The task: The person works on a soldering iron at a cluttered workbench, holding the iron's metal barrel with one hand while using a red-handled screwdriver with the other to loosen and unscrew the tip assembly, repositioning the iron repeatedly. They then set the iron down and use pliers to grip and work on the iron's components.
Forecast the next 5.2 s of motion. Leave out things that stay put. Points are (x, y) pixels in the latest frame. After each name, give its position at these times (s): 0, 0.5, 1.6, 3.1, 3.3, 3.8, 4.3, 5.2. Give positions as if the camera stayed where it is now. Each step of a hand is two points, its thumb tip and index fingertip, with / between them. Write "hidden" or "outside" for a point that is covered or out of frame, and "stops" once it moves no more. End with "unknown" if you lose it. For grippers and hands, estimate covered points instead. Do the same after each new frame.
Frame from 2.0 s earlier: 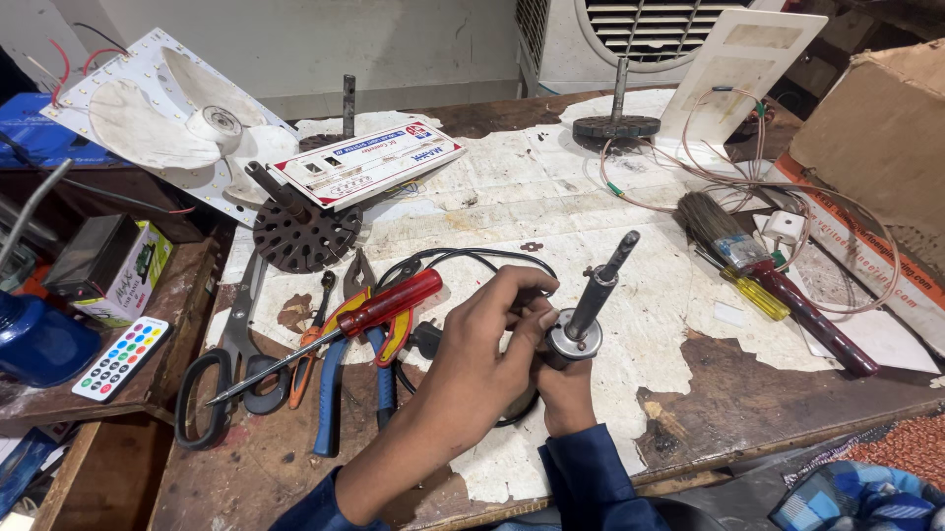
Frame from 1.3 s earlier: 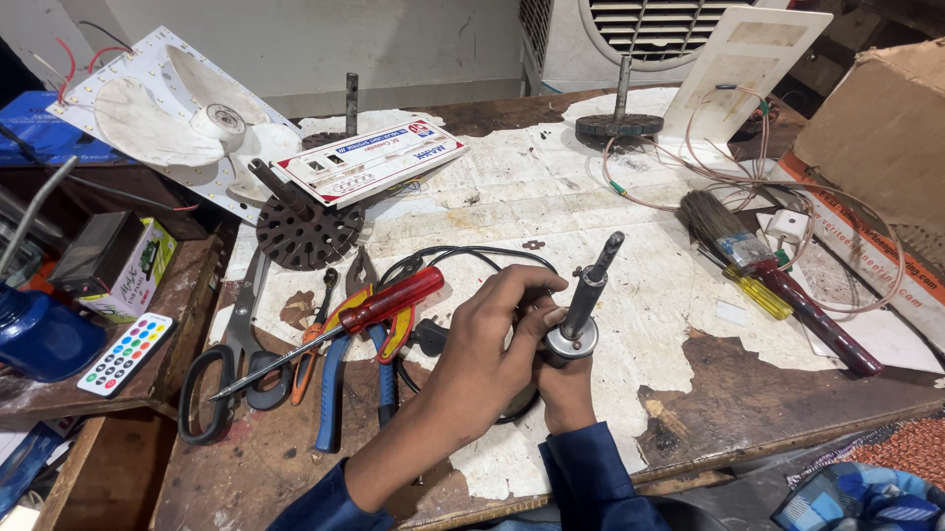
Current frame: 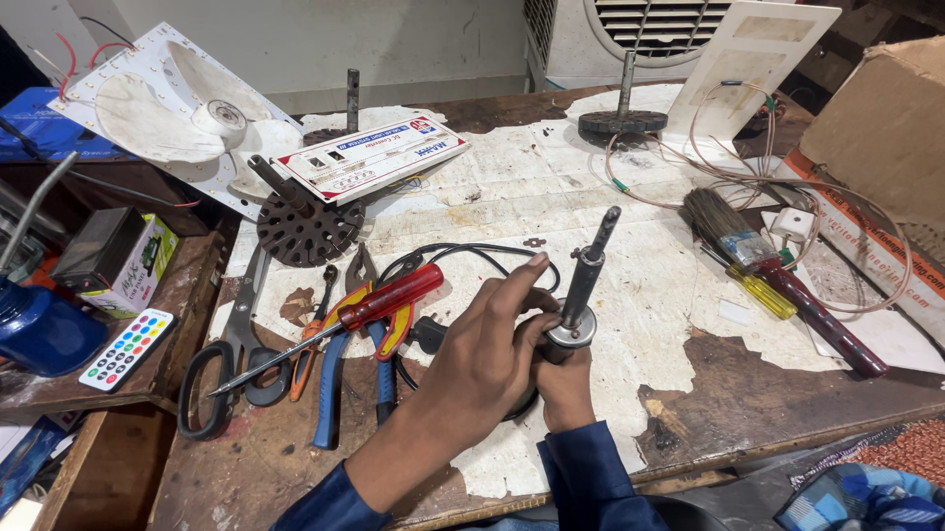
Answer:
soldering iron: (573, 313) (573, 311) (583, 310) (577, 308) (575, 308) (574, 306) (572, 302) (562, 295)
red-handled screwdriver: (349, 320) (349, 320) (351, 319) (442, 163) (449, 160) (446, 159) (496, 153) (544, 118)
left hand: (543, 328)/(538, 261) (547, 322)/(532, 242) (459, 301)/(453, 243) (395, 52)/outside (387, 63)/outside (392, 48)/outside (431, 56)/outside outside
right hand: (520, 343)/(537, 306) (519, 338)/(542, 297) (524, 351)/(544, 343) (523, 347)/(543, 335) (524, 347)/(542, 336) (523, 346)/(540, 345) (523, 341)/(538, 340) (522, 339)/(533, 351)

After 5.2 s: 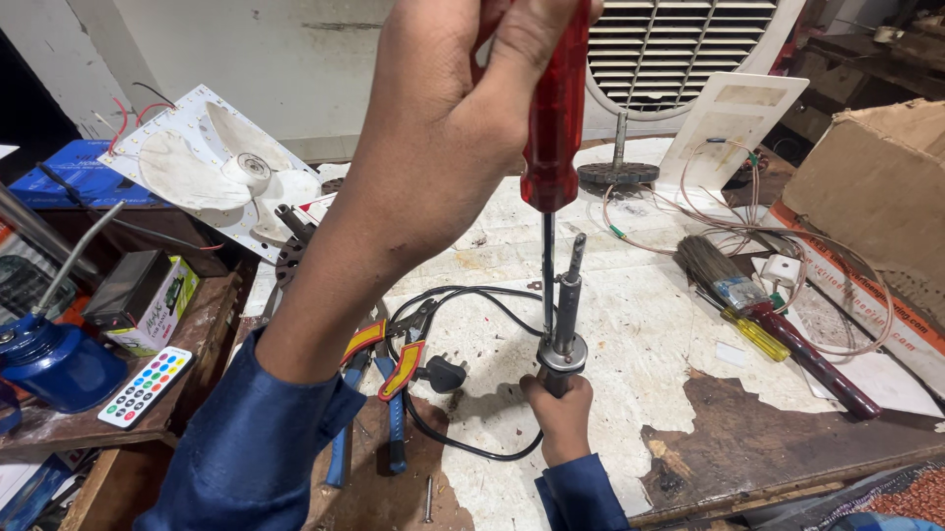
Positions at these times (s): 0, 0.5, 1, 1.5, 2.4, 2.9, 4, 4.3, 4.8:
soldering iron: (564, 336) (565, 342) (555, 337) (554, 335) (538, 335) (536, 335) (540, 335) (555, 332) (554, 339)
red-handled screwdriver: (549, 183) (540, 187) (530, 196) (517, 196) (490, 198) (485, 200) (471, 208) (485, 200) (498, 195)
left hand: outside/(569, 47) outside/(505, 46) outside/(473, 36) outside/(460, 42) (411, 5)/outside (425, 6)/outside (367, 44)/outside (363, 4)/outside (453, 10)/outside

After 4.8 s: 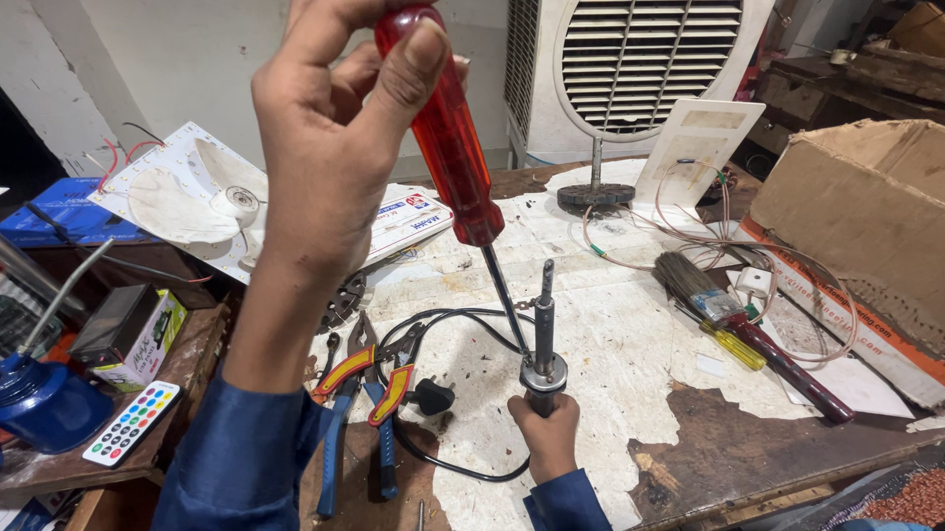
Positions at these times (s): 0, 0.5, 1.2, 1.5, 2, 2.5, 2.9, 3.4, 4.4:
soldering iron: (543, 357) (535, 359) (528, 361) (527, 361) (524, 359) (516, 360) stops
red-handled screwdriver: (477, 221) (490, 224) (481, 233) (466, 242) (453, 243) (437, 242) (430, 237) (430, 238) (440, 251)
left hand: (427, 57)/(426, 22) (407, 54)/(445, 25) (402, 56)/(429, 17) (374, 54)/(417, 53) (387, 45)/(412, 51) (342, 47)/(371, 43) (305, 66)/(353, 53) (294, 68)/(338, 77) (285, 68)/(329, 53)

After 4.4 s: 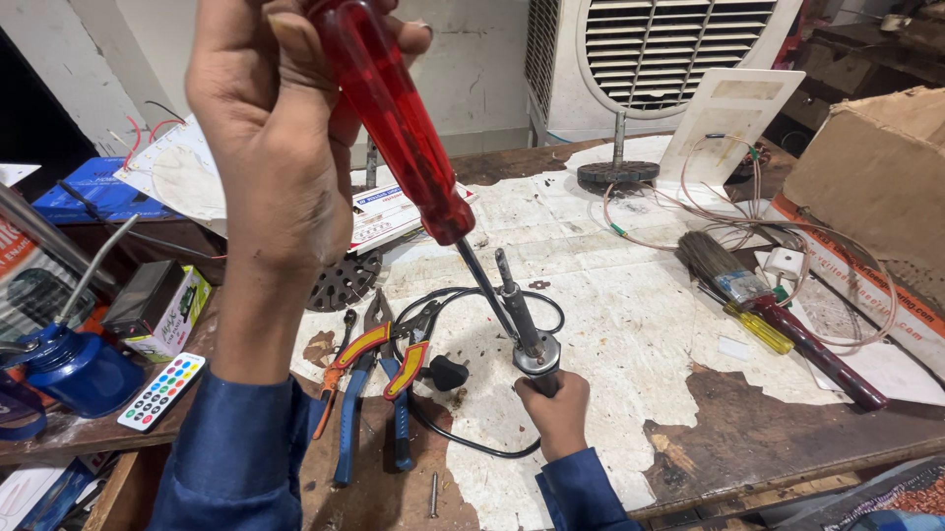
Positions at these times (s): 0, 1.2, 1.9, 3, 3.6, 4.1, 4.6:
soldering iron: (532, 341) (551, 342) (571, 355) (581, 362) (571, 364) (563, 362) (561, 361)
red-handled screwdriver: (447, 218) (467, 204) (425, 179) (386, 379) stops
left hand: (294, 34)/(340, 20) (352, 20)/(364, 7) (412, 164)/(448, 114) (493, 345)/(507, 325) (487, 345)/(516, 328) (555, 335)/(567, 292) (559, 349)/(583, 273)
right hand: (520, 383)/(533, 401) (526, 385)/(532, 397) (531, 378)/(543, 380) (530, 381)/(551, 376) (526, 384)/(543, 375) (529, 383)/(538, 365) (524, 380)/(538, 360)

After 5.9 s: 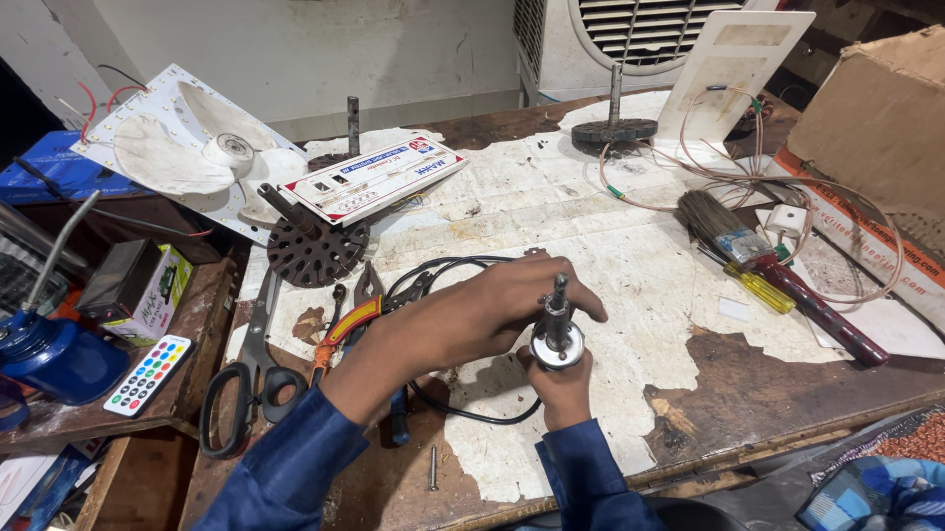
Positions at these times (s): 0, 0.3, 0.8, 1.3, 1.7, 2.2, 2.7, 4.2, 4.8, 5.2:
soldering iron: (557, 335) (548, 339) (513, 341) (510, 340) (510, 338) (533, 318) (524, 316) (514, 336) stops
red-handled screwdriver: (375, 348) hidden hidden hidden hidden (414, 330) (397, 276) (425, 149) (412, 149) (412, 150)
left hand: (549, 355)/(603, 309) (524, 352)/(593, 322) (533, 341)/(565, 319) (534, 332)/(565, 304) (491, 339)/(555, 297) (430, 354)/(416, 317) (411, 278)/(400, 256) (427, 94)/(362, 50) (411, 98)/(350, 76) (408, 100)/(354, 85)
right hand: (523, 353)/(532, 337) (516, 355)/(526, 341) (501, 348)/(512, 333) (499, 354)/(508, 347) (501, 354)/(507, 346) (515, 350)/(522, 350) (513, 354)/(520, 360) (504, 368)/(511, 374) stops

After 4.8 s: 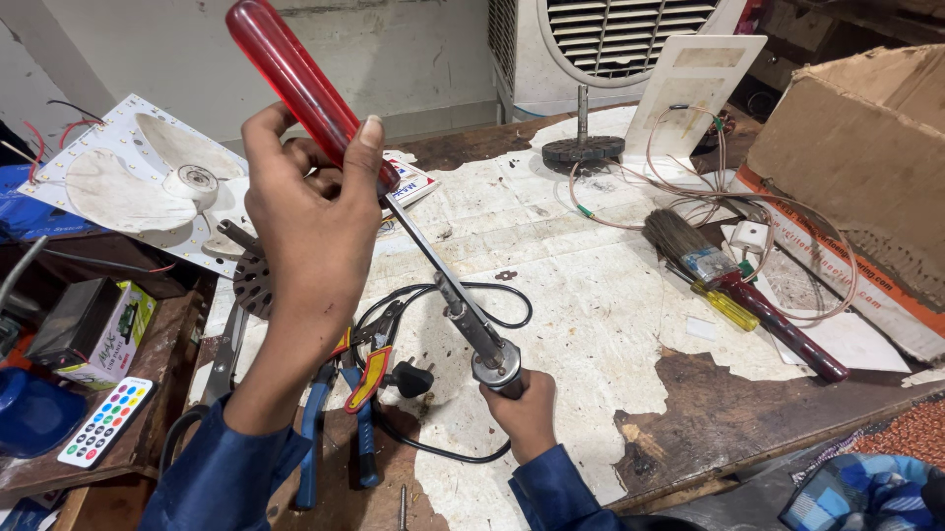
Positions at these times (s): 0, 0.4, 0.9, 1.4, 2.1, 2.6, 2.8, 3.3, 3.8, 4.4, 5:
soldering iron: (490, 351) (492, 351) (474, 349) (483, 344) (506, 336) (514, 327) (494, 335) (500, 328) (499, 331) (492, 334) (490, 336)
red-handled screwdriver: (380, 177) (380, 177) (392, 209) (394, 204) (409, 204) (429, 193) (422, 196) (402, 207) (389, 212) (402, 208) (397, 208)
left hand: (373, 130)/(312, 108) (372, 130)/(317, 115) (384, 190)/(317, 78) (357, 174)/(226, 31) (351, 126)/(251, 2) (324, 36)/(347, 39) (307, 27)/(354, 35) (244, 27)/(300, 22) (222, 38)/outside (245, 23)/outside (235, 10)/outside
right hand: (483, 385)/(493, 390) (484, 386)/(496, 393) (481, 385)/(488, 389) (487, 383)/(500, 389) (499, 377)/(511, 385) (505, 370)/(516, 381) (499, 373)/(511, 385) stops

